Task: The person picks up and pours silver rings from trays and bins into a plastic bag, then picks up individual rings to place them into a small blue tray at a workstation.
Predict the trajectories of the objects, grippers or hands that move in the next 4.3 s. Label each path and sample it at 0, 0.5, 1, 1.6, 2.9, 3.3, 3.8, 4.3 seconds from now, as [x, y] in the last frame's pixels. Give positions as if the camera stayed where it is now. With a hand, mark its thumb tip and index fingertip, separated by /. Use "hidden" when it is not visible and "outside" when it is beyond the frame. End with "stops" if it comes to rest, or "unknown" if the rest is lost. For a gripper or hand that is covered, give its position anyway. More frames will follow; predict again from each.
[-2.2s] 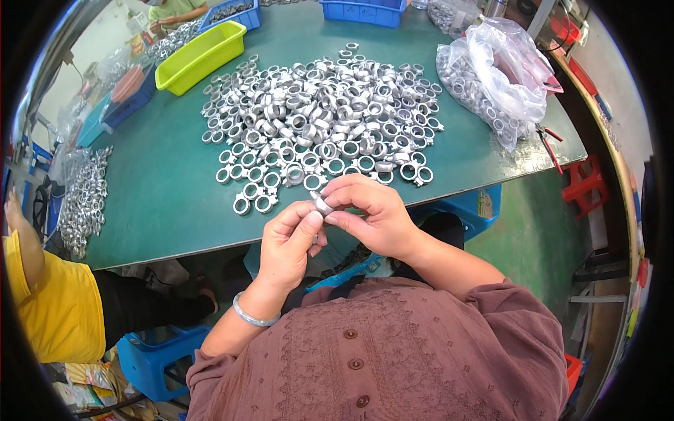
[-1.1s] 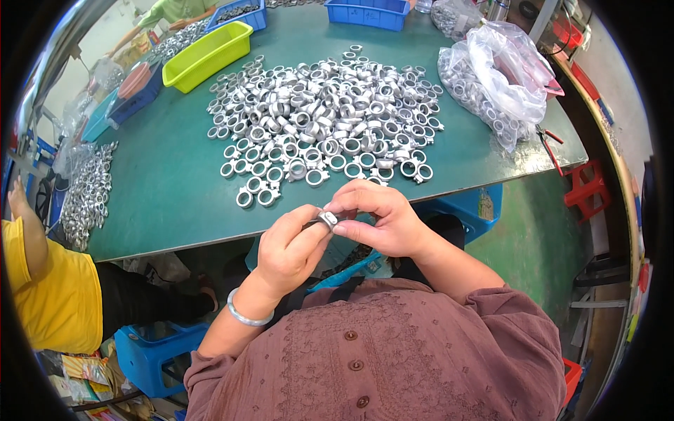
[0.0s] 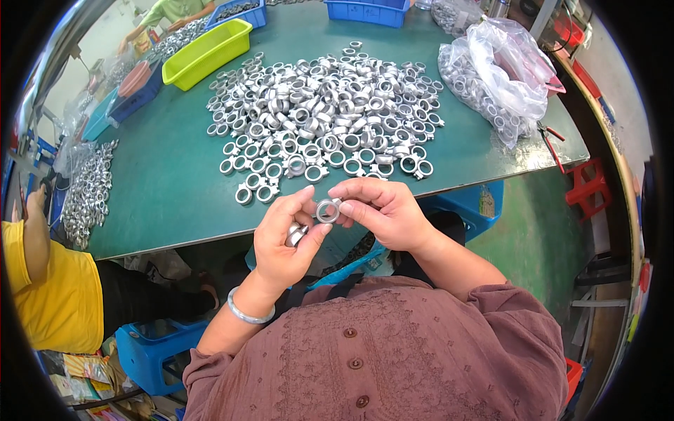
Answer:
silver ring clamp: [297, 235] [306, 241] [312, 239] [313, 243] [297, 234] [297, 233] [293, 229] [291, 228]
left hand: [322, 228]/[310, 189] [305, 206]/[320, 194] [313, 206]/[322, 200] [322, 212]/[326, 201] [327, 224]/[292, 178] [327, 224]/[294, 178] [321, 221]/[296, 177] [315, 216]/[298, 181]
right hand: [346, 205]/[331, 195] [346, 208]/[333, 193] [345, 206]/[332, 195] [343, 202]/[328, 193] [343, 207]/[331, 193] [344, 209]/[334, 197] [344, 212]/[337, 202] [342, 220]/[339, 206]

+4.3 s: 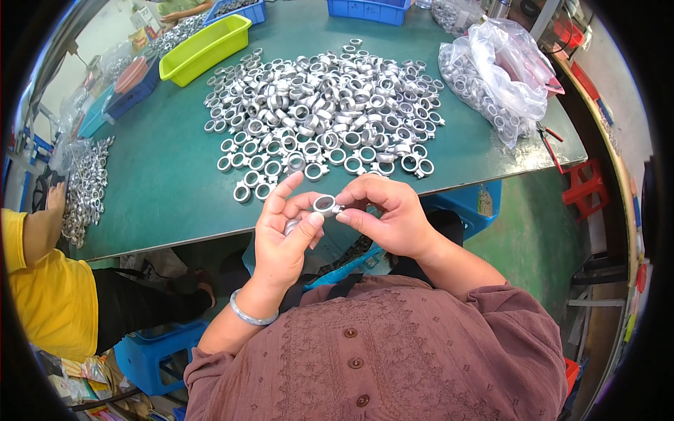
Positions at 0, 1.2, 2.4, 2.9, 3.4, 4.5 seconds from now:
left hand: [316, 214]/[298, 178] [334, 251]/[327, 237] [328, 224]/[306, 174] [330, 225]/[304, 171] [333, 227]/[299, 171] [328, 225]/[306, 173]
right hand: [344, 219]/[342, 204] [397, 168]/[394, 156] [338, 224]/[335, 198] [341, 221]/[338, 197] [345, 207]/[339, 201] [347, 212]/[342, 201]

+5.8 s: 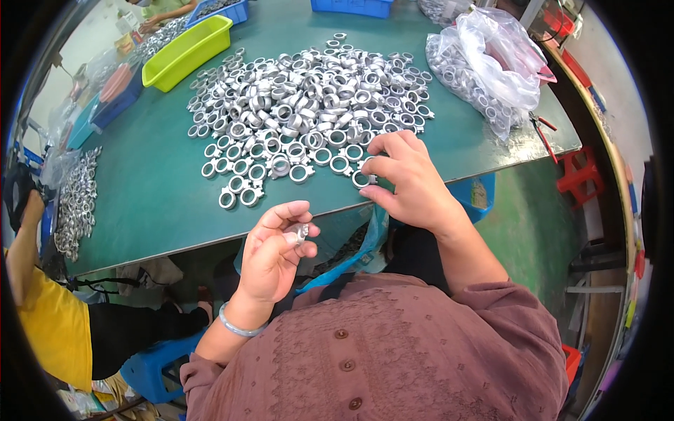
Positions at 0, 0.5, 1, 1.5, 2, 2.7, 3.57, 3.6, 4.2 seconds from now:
silver ring clamp: [299, 234] [304, 250] [304, 249] [299, 249] [297, 250] [286, 242] [300, 245] [297, 246] [301, 258]
silver ring clamp: [361, 179] [318, 220] [311, 224] [311, 219] [314, 215] [312, 218] [300, 223] [297, 223] [296, 246]
silver ring clamp: [339, 163] [339, 163] [339, 163] [339, 163] [339, 163] [339, 163] [339, 163] [339, 163] [316, 207]
left hand: [293, 230]/[306, 203] [308, 216]/[318, 206] [304, 216]/[317, 207] [298, 216]/[311, 208] [290, 213]/[309, 207] [313, 231]/[286, 192] [299, 234]/[293, 195] [291, 232]/[296, 199] [296, 214]/[306, 219]
right hand: [373, 185]/[370, 172] [334, 229]/[323, 219] [326, 233]/[317, 211] [327, 223]/[316, 206] [332, 211]/[319, 196] [332, 216]/[321, 198] [369, 171]/[360, 158] [372, 168]/[364, 156] [343, 214]/[330, 208]

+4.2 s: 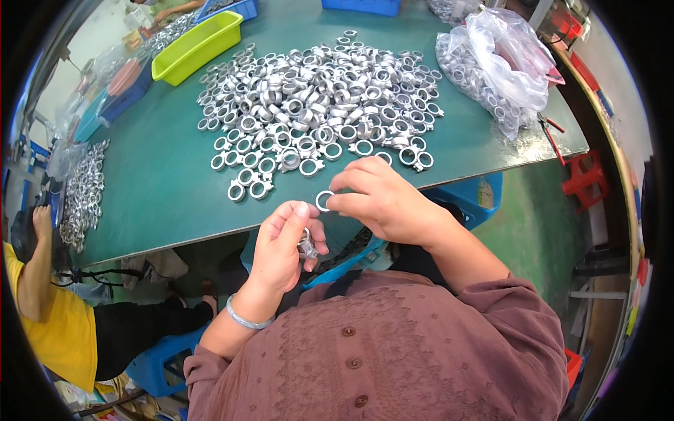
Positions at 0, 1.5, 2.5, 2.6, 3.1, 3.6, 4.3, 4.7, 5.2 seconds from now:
silver ring clamp: [309, 252] [311, 255] [316, 252] [317, 251] [299, 239] [299, 237] hidden hidden hidden
silver ring clamp: [325, 201] [327, 214] [332, 212] [332, 212] [330, 213] [338, 210] [389, 167] [547, 47] hidden
left hand: [305, 208]/[315, 212] [308, 213]/[322, 214] [313, 213]/[324, 216] [318, 214]/[325, 216] [328, 227]/[311, 197] [331, 229]/[305, 190] [321, 243]/[321, 233] [312, 239]/[314, 232] [319, 249]/[313, 237]
right hand: [352, 209]/[339, 202] [340, 200]/[329, 192] [344, 199]/[331, 190] [346, 199]/[331, 189] [350, 211]/[332, 183] [353, 200]/[338, 181] [406, 165]/[400, 144] [549, 50]/[553, 43] [424, 124]/[416, 112]

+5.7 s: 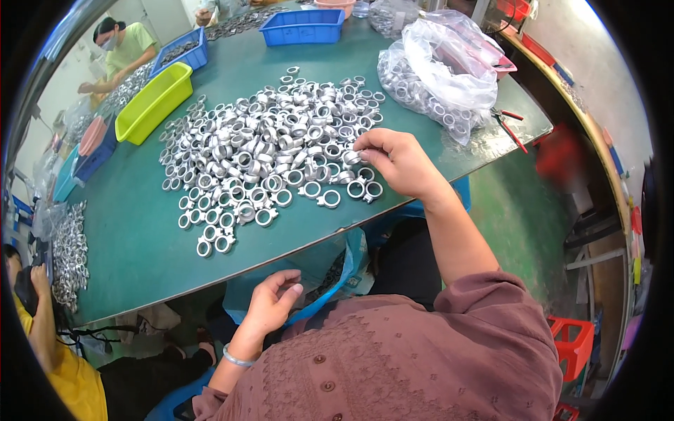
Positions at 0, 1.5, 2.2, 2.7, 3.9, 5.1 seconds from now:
silver ring clamp: [353, 157] [284, 250] [278, 248] [282, 248] [282, 254] [287, 290]
silver ring clamp: [332, 198] [332, 198] [332, 198] [332, 198] [332, 198] [296, 231]
left hand: [299, 286]/[298, 272] [278, 256]/[285, 232] [284, 262]/[271, 233] [285, 263]/[272, 233] [290, 268]/[249, 226] [285, 255]/[285, 230]
right hand: [366, 155]/[359, 149] [295, 252]/[282, 239] [296, 249]/[288, 239] [298, 246]/[288, 236] [299, 251]/[285, 239] [310, 242]/[307, 235]

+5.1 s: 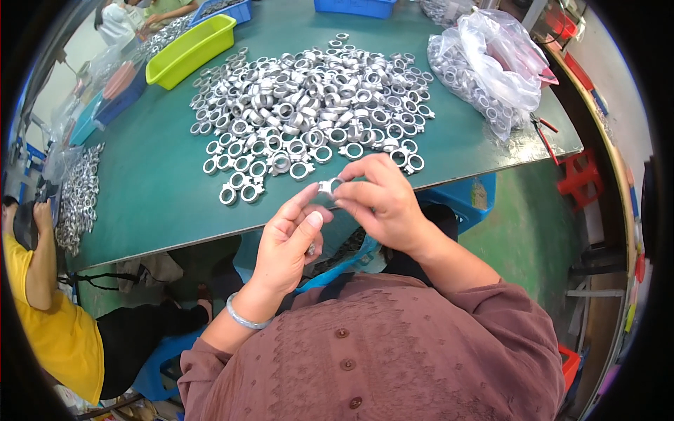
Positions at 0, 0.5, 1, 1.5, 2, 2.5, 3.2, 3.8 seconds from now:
silver ring clamp: [311, 250] [290, 236] [289, 235] [291, 236] [289, 234] [286, 236] [290, 238] [291, 241]
silver ring clamp: [334, 188] [311, 208] [311, 213] [312, 216] [315, 209] [312, 215] [318, 221] [317, 224]
left hand: [316, 212]/[318, 188] [319, 222]/[308, 192] [316, 225]/[307, 196] [323, 227]/[308, 196] [323, 229]/[312, 202] [310, 223]/[309, 199] [323, 237]/[295, 186] [322, 238]/[296, 193]
right hand: [345, 203]/[344, 195] [330, 217]/[324, 195] [323, 227]/[322, 202] [331, 215]/[324, 204] [333, 207]/[326, 199] [334, 216]/[331, 209] [335, 216]/[326, 200] [335, 217]/[324, 199]

